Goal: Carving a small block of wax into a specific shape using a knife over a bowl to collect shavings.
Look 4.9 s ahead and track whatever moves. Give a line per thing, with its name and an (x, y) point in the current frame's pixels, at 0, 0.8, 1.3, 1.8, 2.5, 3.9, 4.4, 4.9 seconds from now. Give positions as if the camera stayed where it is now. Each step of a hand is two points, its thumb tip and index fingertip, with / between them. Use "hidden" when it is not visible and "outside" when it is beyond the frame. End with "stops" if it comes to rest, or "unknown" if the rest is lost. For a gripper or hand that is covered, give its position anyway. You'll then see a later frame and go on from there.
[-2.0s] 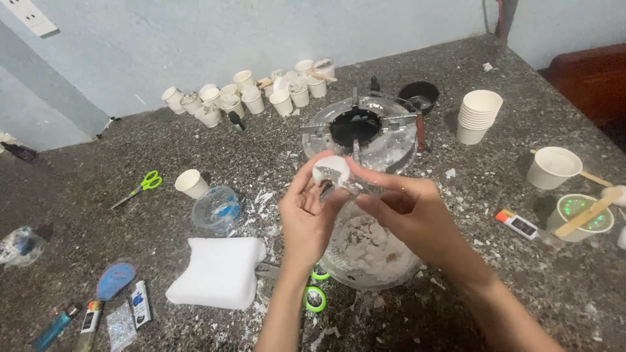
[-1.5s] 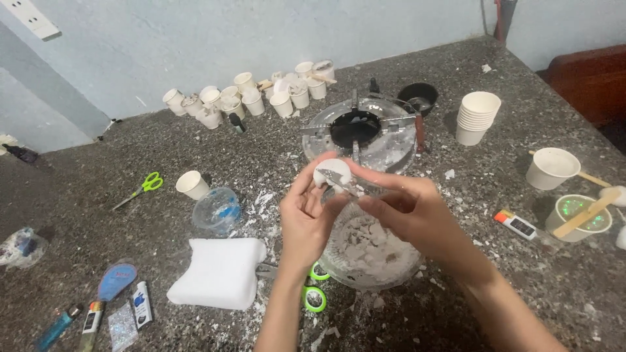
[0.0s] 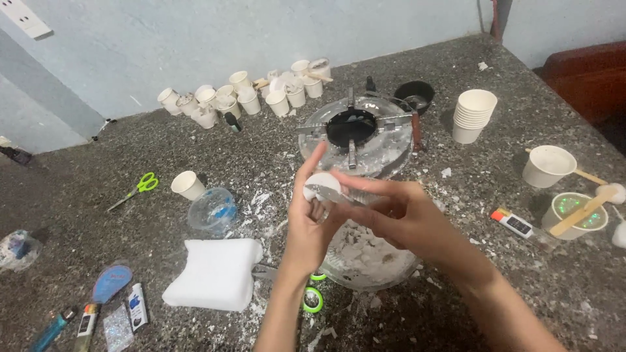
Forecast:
small white wax piece: (322, 187) (319, 195) (316, 189) (315, 191) (309, 202) (314, 208) (314, 216) (319, 197)
knife with orange handle: (358, 198) (352, 209) (350, 207) (350, 205) (345, 210) (346, 216) (347, 220) (357, 204)
left hand: (355, 203)/(320, 146) (355, 210)/(334, 159) (356, 210)/(328, 160) (348, 207)/(330, 179) (358, 211)/(331, 188) (361, 222)/(334, 181) (361, 226)/(350, 195) (356, 208)/(337, 174)
right hand: (349, 211)/(330, 175) (349, 221)/(323, 181) (346, 220)/(325, 180) (346, 221)/(328, 190) (348, 225)/(330, 205) (347, 232)/(325, 205) (347, 233)/(330, 215) (344, 224)/(330, 194)

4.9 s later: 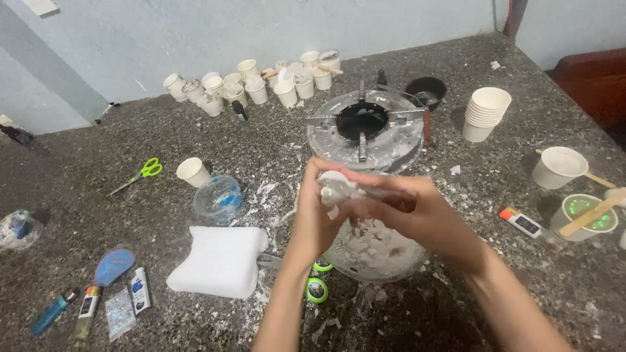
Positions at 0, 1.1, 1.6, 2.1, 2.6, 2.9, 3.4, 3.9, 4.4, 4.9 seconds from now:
left hand: (370, 199)/(351, 164) (360, 205)/(339, 158) (375, 209)/(355, 162) (378, 211)/(356, 176) (372, 206)/(351, 183) (379, 209)/(359, 186) (383, 216)/(362, 167) (380, 204)/(348, 168) (348, 186)/(342, 157) (358, 194)/(337, 165)
right hand: (359, 213)/(344, 183) (361, 209)/(347, 164) (360, 219)/(347, 179) (362, 218)/(349, 188) (355, 215)/(345, 195) (357, 216)/(347, 195) (364, 220)/(344, 189) (366, 204)/(347, 177) (364, 210)/(349, 170) (364, 202)/(350, 166)

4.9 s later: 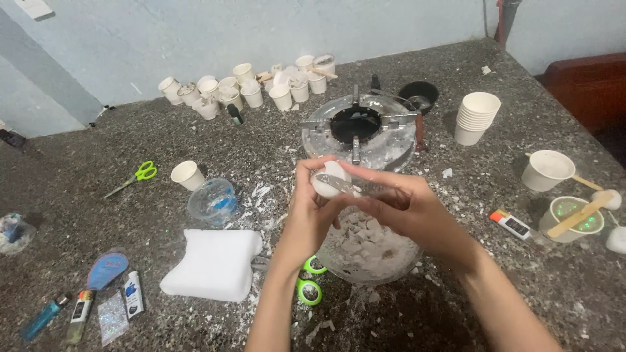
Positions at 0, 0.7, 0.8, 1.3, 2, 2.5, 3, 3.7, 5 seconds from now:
small white wax piece: (331, 179) (337, 175) (338, 175) (332, 182) (326, 189) (326, 191) (331, 195) (320, 200) (328, 168)
knife with orange handle: (366, 189) (367, 192) (367, 192) (366, 193) (362, 194) (361, 194) (366, 196) (360, 208) (371, 175)
left hand: (351, 196)/(331, 167) (346, 201)/(343, 159) (346, 202)/(345, 160) (348, 199)/(341, 173) (353, 198)/(342, 175) (357, 201)/(343, 179) (362, 205)/(345, 181) (368, 227)/(341, 198) (316, 171)/(330, 140)
right hand: (357, 204)/(343, 169) (361, 212)/(350, 162) (361, 213)/(348, 162) (358, 213)/(348, 169) (355, 213)/(343, 178) (354, 209)/(344, 180) (362, 207)/(351, 186) (353, 221)/(336, 194) (367, 190)/(360, 163)

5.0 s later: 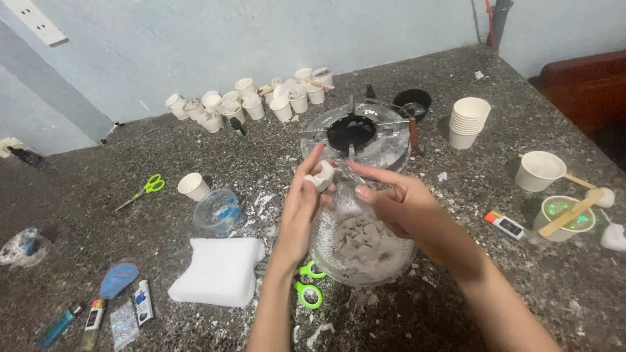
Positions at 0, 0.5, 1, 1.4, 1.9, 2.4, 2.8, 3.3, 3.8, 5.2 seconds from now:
small white wax piece: (320, 177) (333, 186) (339, 187) (341, 180) (326, 170) (320, 169) (297, 188) (320, 214) (333, 230) (335, 187)
knife with orange handle: (360, 182) (371, 177) (369, 185) (374, 175) (382, 185) (391, 169) (389, 172) (386, 189) (369, 204) (383, 191)
left hand: (308, 180)/(322, 150) (353, 200)/(331, 164) (358, 203)/(341, 166) (353, 196)/(334, 157) (340, 183)/(311, 151) (330, 179)/(308, 149) (315, 174)/(307, 156) (270, 184)/(317, 158) (282, 203)/(351, 156) (345, 195)/(348, 168)
right hand: (356, 196)/(351, 170) (352, 191)/(346, 187) (351, 198)/(348, 201) (358, 188)/(351, 192) (368, 174)/(345, 162) (397, 163)/(357, 146) (385, 164)/(366, 132) (365, 198)/(365, 207) (339, 231)/(336, 220) (347, 201)/(364, 206)

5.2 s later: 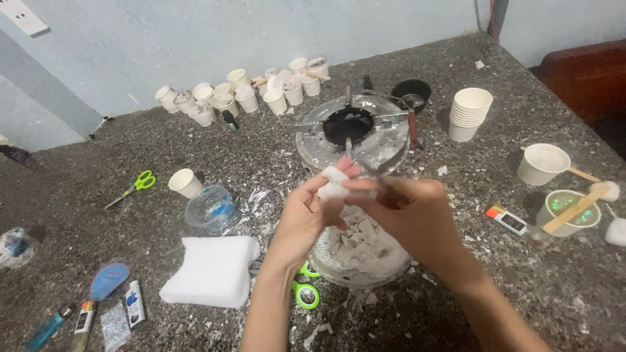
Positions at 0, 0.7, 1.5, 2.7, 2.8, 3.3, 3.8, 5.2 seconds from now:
small white wax piece: (333, 184) (308, 175) (293, 168) (296, 170) (297, 170) (304, 172) (299, 170) (297, 170)
knife with orange handle: (383, 188) (367, 164) (330, 181) (332, 185) stops
left hand: (344, 192)/(346, 163) (334, 190)/(298, 153) (312, 182)/(285, 148) (305, 183)/(287, 149) (305, 185)/(288, 150) (311, 186)/(298, 153) (307, 185)/(288, 151) (310, 184)/(286, 150)
right hand: (346, 198)/(364, 203) (384, 175)/(366, 157) (361, 199)/(340, 185) (358, 203)/(337, 188) (357, 205)/(336, 187) (362, 202)/(342, 189) stops

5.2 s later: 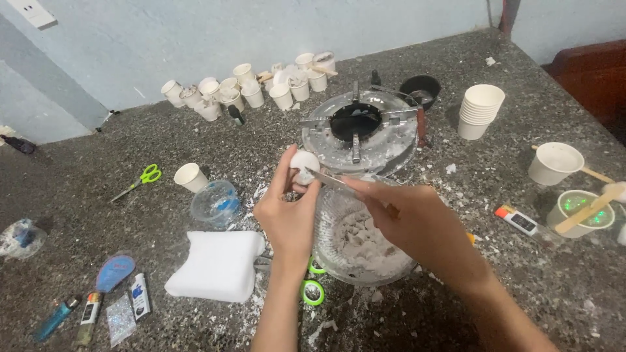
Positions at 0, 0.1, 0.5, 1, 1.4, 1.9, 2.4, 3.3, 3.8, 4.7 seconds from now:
knife with orange handle: (340, 183) (340, 182) (342, 182) (343, 184) (343, 187) (347, 184) (338, 192) (350, 184) stops
left hand: (316, 182)/(293, 147) (315, 182)/(293, 147) (318, 182)/(295, 147) (321, 183)/(300, 150) (326, 180)/(298, 148) (322, 180)/(289, 146) (329, 175)/(291, 143) (324, 176)/(294, 145) (327, 177)/(297, 144) (322, 180)/(300, 146)
right hand: (367, 200)/(349, 188) (366, 203)/(347, 190) (366, 201)/(349, 186) (371, 201)/(350, 190) (362, 204)/(345, 190) (367, 197)/(352, 186) (360, 204)/(350, 197) (362, 197)/(357, 185) (370, 192)/(360, 185) (370, 193)/(362, 188)

